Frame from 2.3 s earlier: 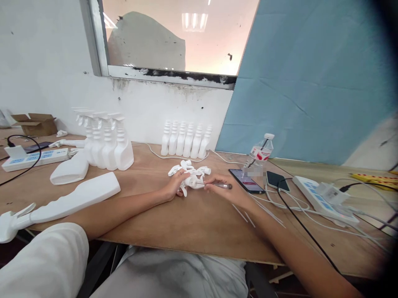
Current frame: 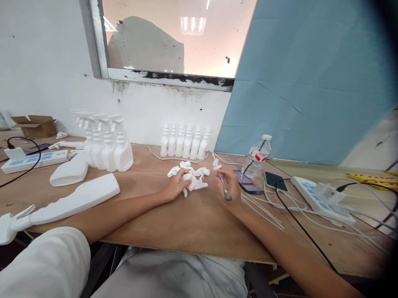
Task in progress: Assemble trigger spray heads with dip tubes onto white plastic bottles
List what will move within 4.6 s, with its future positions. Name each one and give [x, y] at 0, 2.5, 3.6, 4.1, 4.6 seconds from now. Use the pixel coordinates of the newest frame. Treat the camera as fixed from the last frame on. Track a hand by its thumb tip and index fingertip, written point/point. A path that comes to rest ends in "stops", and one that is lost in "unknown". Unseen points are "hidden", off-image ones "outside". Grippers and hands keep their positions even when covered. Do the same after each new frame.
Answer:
slim metal hand tool: [224, 185] [195, 160] [207, 144] [213, 141] hidden
white trigger spray head: [190, 183] [187, 193] stops
white plastic bottle: [81, 198] [179, 168] [184, 162] [183, 163] [159, 173]
white trigger spray head: [11, 226] hidden [202, 131] [210, 130] [247, 113]
left hand: [192, 180]/[189, 177] [183, 149]/[186, 140] [183, 179]/[182, 163] [176, 169]/[176, 158] [167, 159]/[175, 170]
right hand: [215, 179]/[217, 170] [176, 182]/[183, 151] [192, 142]/[194, 142] [194, 143]/[198, 139] [234, 121]/[223, 116]

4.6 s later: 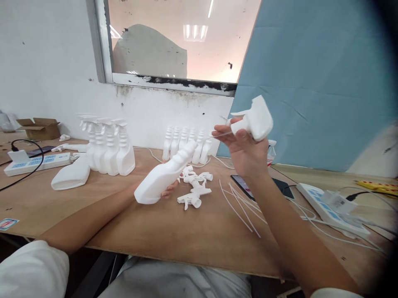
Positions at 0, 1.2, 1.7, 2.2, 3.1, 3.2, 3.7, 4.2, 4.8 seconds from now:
white plastic bottle: [162, 178] [162, 161] [154, 139] [156, 140] [160, 143] stops
white trigger spray head: [255, 120] [244, 156] [246, 156] [246, 156] [239, 162] [236, 164] [210, 171] [198, 175] [192, 195]
thin translucent dip tube: [213, 136] [219, 173] [220, 172] [219, 173] [212, 173] [214, 177] hidden hidden hidden
left hand: [170, 164]/[178, 175] [167, 180]/[155, 161] [158, 152]/[151, 144] unknown
right hand: [241, 128]/[229, 122] [233, 162]/[234, 158] [234, 162]/[235, 158] [235, 162]/[236, 158] [226, 170]/[229, 161] [222, 174]/[225, 164] [214, 184]/[210, 172] [211, 182]/[209, 170] [225, 173]/[220, 165]

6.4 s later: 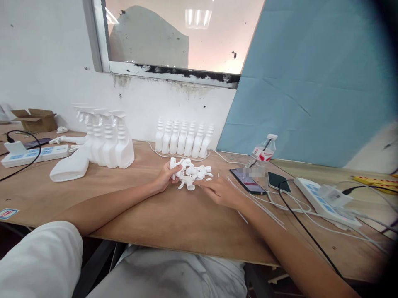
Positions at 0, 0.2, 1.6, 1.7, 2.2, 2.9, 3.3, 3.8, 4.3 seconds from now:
white trigger spray head: [176, 168] [176, 168] [179, 174] [180, 176] [178, 175] [176, 175] [176, 175] [178, 173] [175, 170]
left hand: [183, 166]/[180, 168] [183, 167]/[179, 168] [186, 174]/[182, 173] [187, 176]/[184, 175] [184, 176]/[181, 173] [181, 172]/[179, 172] [181, 172]/[180, 171] [183, 169]/[181, 172] [178, 169]/[177, 169]
right hand: [205, 187]/[194, 187] [206, 189]/[197, 189] [202, 200]/[203, 203] [204, 202]/[205, 204] [202, 196]/[202, 201] [200, 193]/[198, 199] [200, 193]/[198, 198] [201, 188]/[195, 191] [212, 176]/[205, 174]

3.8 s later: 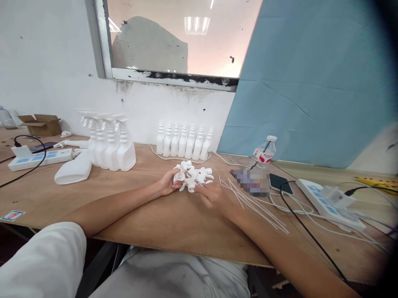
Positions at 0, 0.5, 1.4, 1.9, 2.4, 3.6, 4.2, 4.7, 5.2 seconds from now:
slim metal hand tool: hidden [217, 163] [215, 165] [213, 165] [221, 159] [215, 164] [232, 159] [273, 146] [279, 150]
white plastic bottle: [75, 169] [75, 169] [75, 169] [75, 172] [78, 105] [156, 200] [149, 178] [180, 145] [203, 146]
white trigger spray head: hidden hidden hidden hidden [38, 48] [217, 184] [226, 179] [252, 157] [256, 157]
left hand: [183, 171]/[182, 174] [179, 171]/[177, 171] [126, 147]/[120, 154] [90, 153]/[70, 158] [107, 128]/[66, 110] [156, 197]/[174, 205] [156, 168]/[159, 185] [174, 144]/[177, 141] [198, 149]/[198, 142]
right hand: [201, 190]/[196, 193] [212, 178]/[205, 176] [206, 179]/[203, 176] [205, 180]/[202, 177] [208, 176]/[207, 173] [207, 199]/[203, 185] [211, 184]/[216, 178] [243, 160]/[248, 156] [248, 158]/[251, 158]

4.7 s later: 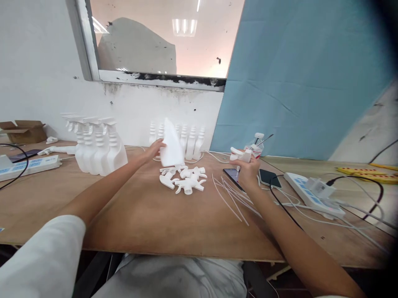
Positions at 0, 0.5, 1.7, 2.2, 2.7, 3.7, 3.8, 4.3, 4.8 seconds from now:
slim metal hand tool: [260, 143] [266, 146] [254, 145] [214, 164] [216, 161] [220, 156] [224, 155] [193, 177] hidden
white plastic bottle: [172, 146] [195, 146] [190, 146] stops
white trigger spray head: [241, 155] [246, 154] [229, 157] [195, 178] [183, 188] [179, 188] [179, 188] [167, 182] [168, 173]
left hand: [166, 145]/[169, 142] [191, 149]/[190, 142] [218, 151]/[215, 142] [190, 173]/[195, 169] [182, 182]/[182, 179] [181, 186]/[180, 176] [180, 182]/[181, 180] [174, 172]/[170, 178] [178, 172]/[168, 170]
right hand: [233, 158]/[238, 153] [238, 156]/[241, 155] [224, 161]/[227, 156] [202, 177]/[197, 170] [193, 193]/[189, 194] [208, 166]/[212, 173] [208, 167]/[213, 170] [198, 187]/[204, 196] [194, 197]/[200, 202]

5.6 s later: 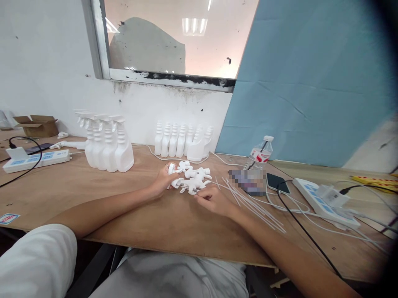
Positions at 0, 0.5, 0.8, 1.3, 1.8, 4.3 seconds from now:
white trigger spray head: [175, 174] [173, 177] [173, 175] [174, 174] [174, 172] [173, 182]
group of white spray bottles: [108, 146] [108, 146] [108, 146] [108, 146] [108, 146] [121, 148]
left hand: [183, 174]/[176, 170] [182, 172]/[176, 170] [179, 169]/[174, 173] [179, 167]/[176, 173] [180, 169]/[175, 169] [99, 140]/[113, 144]
right hand: [195, 197]/[211, 202] [194, 195]/[211, 200] [192, 190]/[206, 202] [193, 190]/[208, 200] [199, 184]/[210, 197] [196, 184]/[194, 187]

